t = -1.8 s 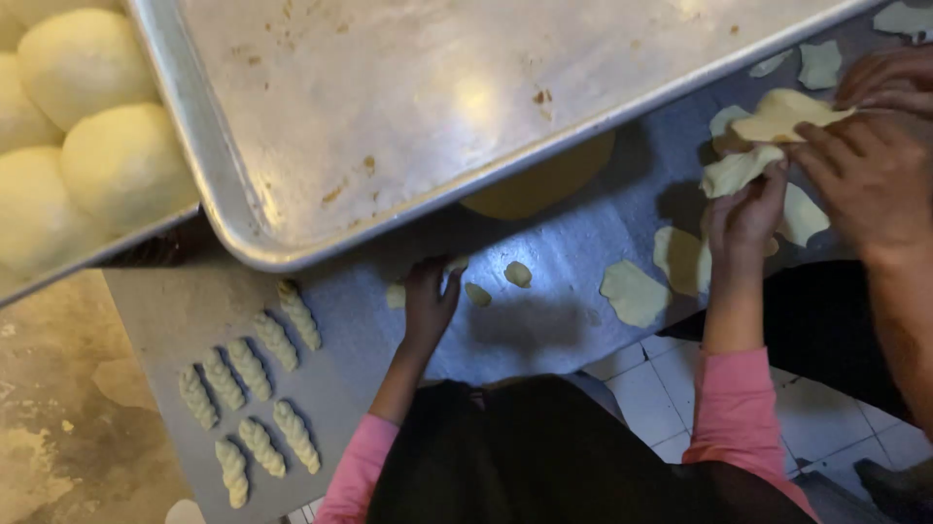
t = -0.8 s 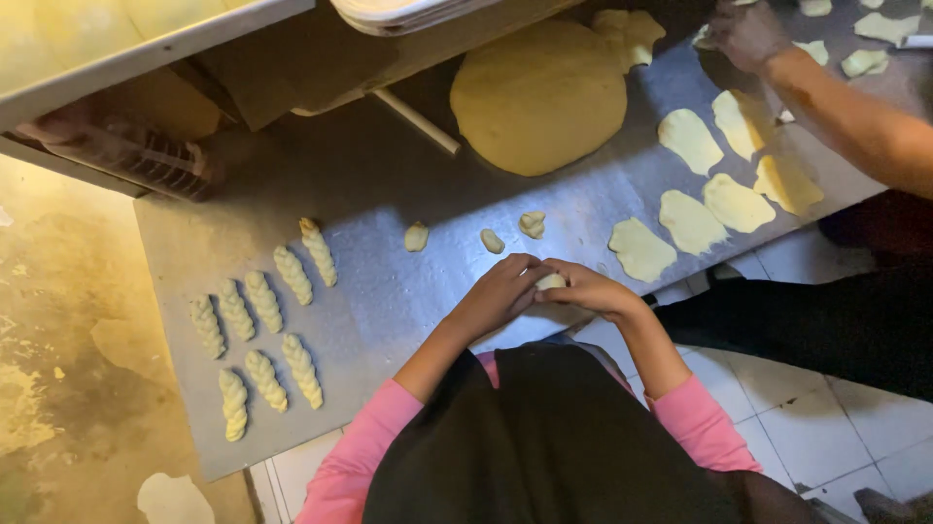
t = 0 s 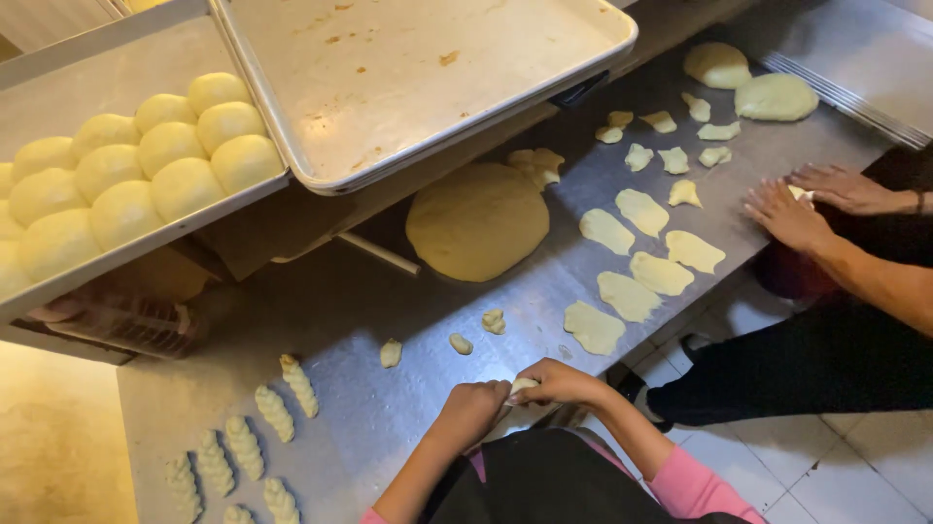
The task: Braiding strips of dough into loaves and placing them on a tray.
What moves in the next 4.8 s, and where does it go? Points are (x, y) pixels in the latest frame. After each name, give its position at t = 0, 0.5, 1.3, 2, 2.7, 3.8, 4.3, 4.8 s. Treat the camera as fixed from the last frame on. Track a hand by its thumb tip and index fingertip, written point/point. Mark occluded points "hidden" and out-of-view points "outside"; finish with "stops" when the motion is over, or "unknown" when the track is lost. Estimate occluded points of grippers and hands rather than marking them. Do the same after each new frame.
folded dough scrap: (522, 387) (466, 395) hidden hidden hidden hidden hidden hidden
torn strip of dough: hidden hidden hidden hidden hidden (582, 160) (574, 193) (483, 379)
small dough lump: (494, 320) (494, 320) (503, 317) (509, 316) hidden (527, 282) stops
small pointed dough piece: hidden hidden (435, 318) (429, 345) stops
left hand: (509, 403)/(500, 397) (456, 396)/(479, 397) (400, 377)/(399, 367) (417, 391)/(410, 364) (414, 395)/(410, 383) (458, 365)/(464, 347) (483, 357)/(463, 318) (489, 396)/(478, 372)
right hand: (514, 402)/(521, 404) (480, 380)/(486, 388) (437, 325)/(434, 304) (509, 319)/(500, 304) (542, 215)/(547, 208) (620, 144)/(628, 138) (603, 169)/(607, 148) (500, 368)/(485, 368)

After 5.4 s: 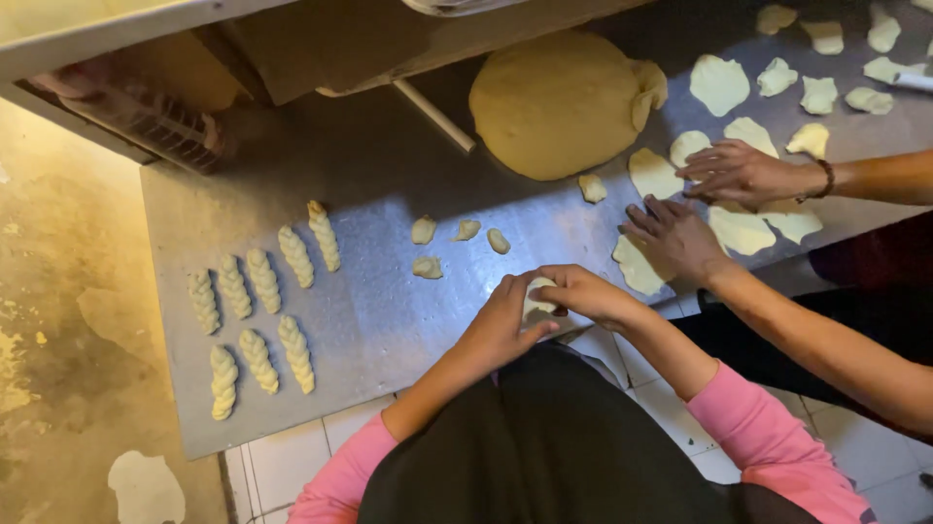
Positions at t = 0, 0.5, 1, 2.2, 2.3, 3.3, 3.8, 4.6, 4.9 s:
torn strip of dough: (539, 298) (541, 289) (579, 225) (576, 233) stops
thin dough strand: hidden hidden (379, 297) (404, 336) (415, 337) (414, 325) (396, 350) (340, 338) (350, 336)
small dough piece for a strand: (427, 268) (427, 268) (427, 268) (427, 268) (427, 268) (427, 268) (427, 268) (446, 273) (469, 310)
left hand: (554, 339)/(543, 270) (507, 309)/(517, 297) (382, 288)/(397, 292) (407, 381)/(387, 352) (427, 381)/(414, 348) (433, 336)/(426, 304) (398, 375)/(396, 362) (371, 405)/(362, 375) (375, 412)/(372, 382)
right hand: (534, 295)/(521, 291) (558, 285)/(541, 292) (585, 212)/(581, 192) (415, 364)/(422, 319) (427, 378)/(425, 331) (440, 353)/(448, 307) (451, 323)/(442, 316) (456, 282)/(441, 267) (437, 333)/(451, 292)

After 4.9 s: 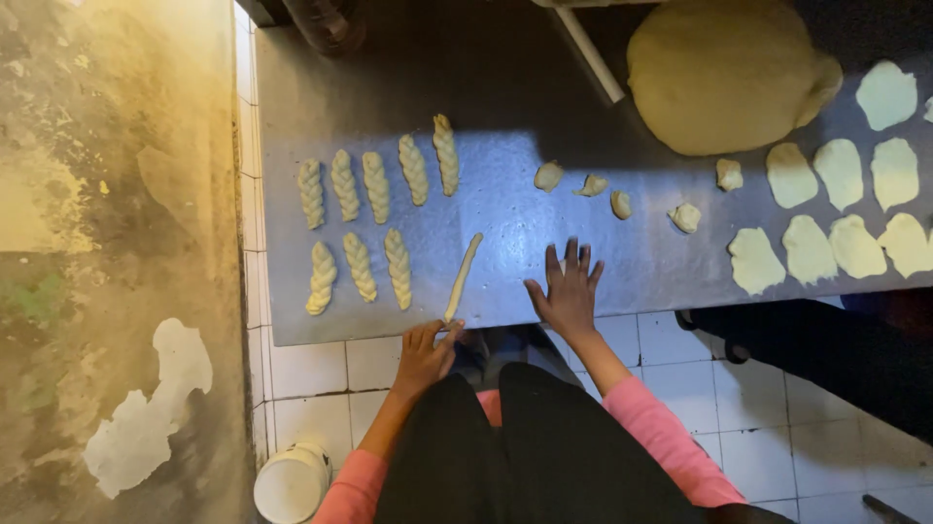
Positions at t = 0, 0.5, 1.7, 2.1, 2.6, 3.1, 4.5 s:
small dough piece for a strand: (570, 271) (556, 280) (570, 267) (556, 278) (496, 284) (488, 291) (495, 293)
oval dough piece for a strand: (621, 205) (621, 205) (621, 205) (621, 205) (621, 205) (621, 205) (601, 271)
left hand: (450, 343)/(460, 318) (582, 314)/(587, 278) (524, 269)/(528, 259) (539, 295)/(552, 271) (486, 253)/(493, 248) (480, 254)/(474, 247) (613, 296)/(617, 258)
right hand: (528, 284)/(552, 246) (536, 314)/(551, 274) (598, 277)/(603, 268) (553, 276)/(557, 271) (507, 314)/(516, 306) (493, 313)/(515, 305) (571, 294)/(589, 251)

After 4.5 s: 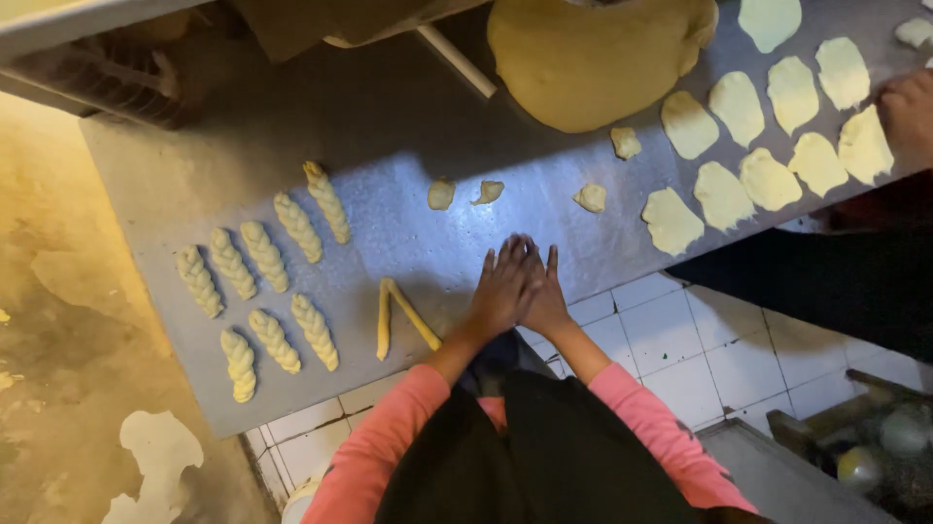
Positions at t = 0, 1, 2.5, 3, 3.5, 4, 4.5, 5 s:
small dough piece for a strand: (414, 316) (414, 316) (430, 297) hidden hidden hidden hidden hidden
oval dough piece for a strand: (522, 265) (520, 267) (416, 318) hidden hidden hidden hidden hidden
braided dough loaf: hidden hidden hidden (400, 281) (411, 297) (421, 293) (419, 298) (424, 302)
left hand: (539, 287)/(534, 249) (524, 286)/(496, 244) (405, 333)/(395, 324) (372, 261)/(369, 255) (404, 318)/(399, 303) (448, 336)/(446, 322) (394, 314)/(389, 303) (452, 326)/(439, 306)
right hand: (504, 292)/(508, 246) (537, 260)/(555, 222) (442, 324)/(457, 309) (409, 286)/(402, 287) (433, 317)/(441, 315) (438, 287)/(428, 293) (440, 316)/(440, 299) (461, 315)/(455, 288)

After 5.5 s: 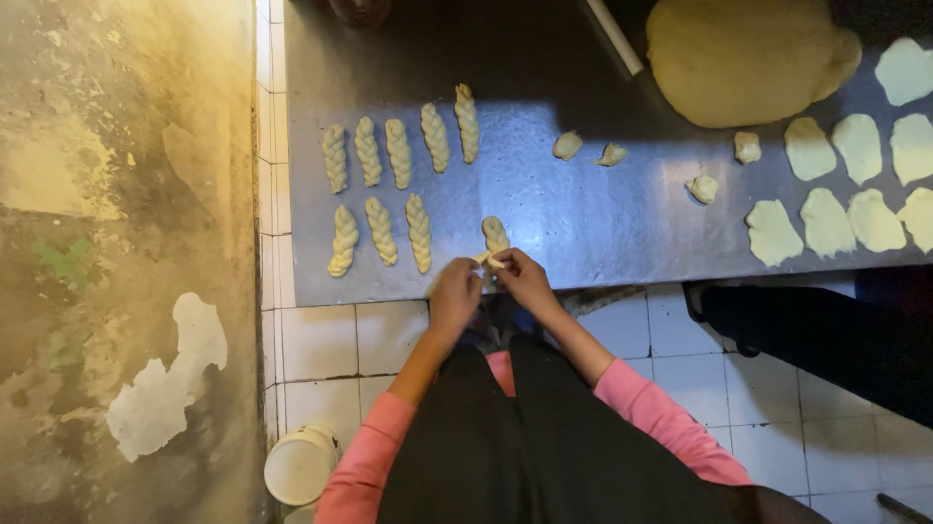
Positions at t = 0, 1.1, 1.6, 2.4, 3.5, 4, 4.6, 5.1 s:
braided dough loaf: (496, 245) (498, 241) (496, 242) (499, 238) (499, 240) (497, 237) (496, 249) (440, 208)
left hand: (476, 277)/(474, 265) (489, 271)/(482, 259) (506, 275)/(502, 271) (496, 275)/(495, 262) (500, 308)/(506, 273) (502, 309)/(505, 285) (482, 214)/(490, 210) (443, 165)/(437, 162)
right hand: (499, 267)/(496, 259) (506, 280)/(508, 269) (514, 283)/(519, 269) (511, 285)/(509, 274) (518, 278)/(525, 267) (513, 273)/(517, 269) (510, 276)/(515, 276) (441, 263)/(443, 248)

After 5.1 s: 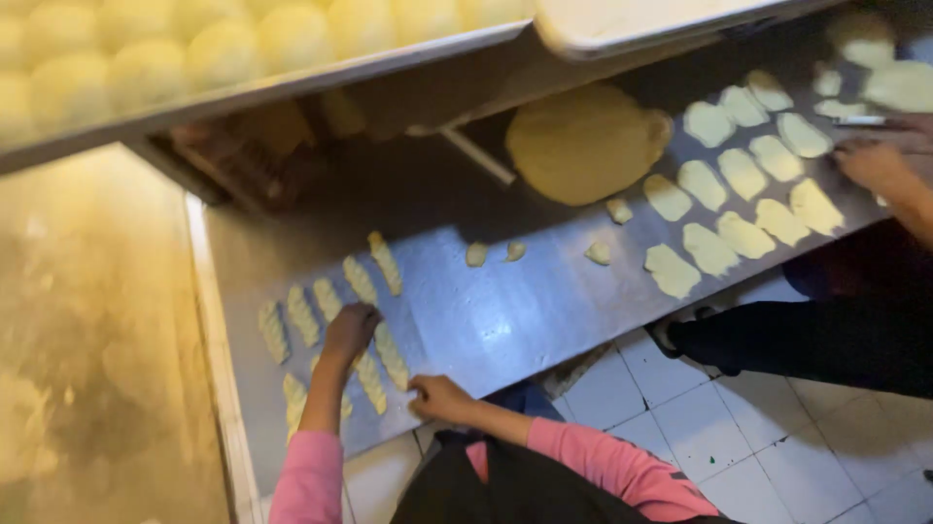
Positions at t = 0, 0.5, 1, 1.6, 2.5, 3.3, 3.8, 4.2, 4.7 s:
small pointed dough piece: (515, 250) (493, 255) (529, 317) (525, 323) (536, 331) (502, 295) (519, 304) (516, 330) (526, 339)
braided dough loaf: (391, 355) (370, 376) (370, 376) (370, 376) (370, 376) (370, 376) (370, 376) (370, 376) hidden
left hand: (380, 318)/(374, 317) (362, 337)/(360, 328) (436, 344)/(440, 335) (553, 329)/(544, 298) (538, 359)/(527, 323) (508, 283)/(494, 254) (525, 309)/(525, 278) (530, 367)/(532, 337) (517, 349)/(513, 321)
right hand: (411, 404)/(408, 389) (483, 267)/(482, 261) (507, 330)/(511, 295) (518, 361)/(515, 316) (550, 368)/(549, 329) (516, 274)/(528, 246) (529, 302)/(529, 269) (549, 355)/(542, 324) (565, 338)/(563, 331)

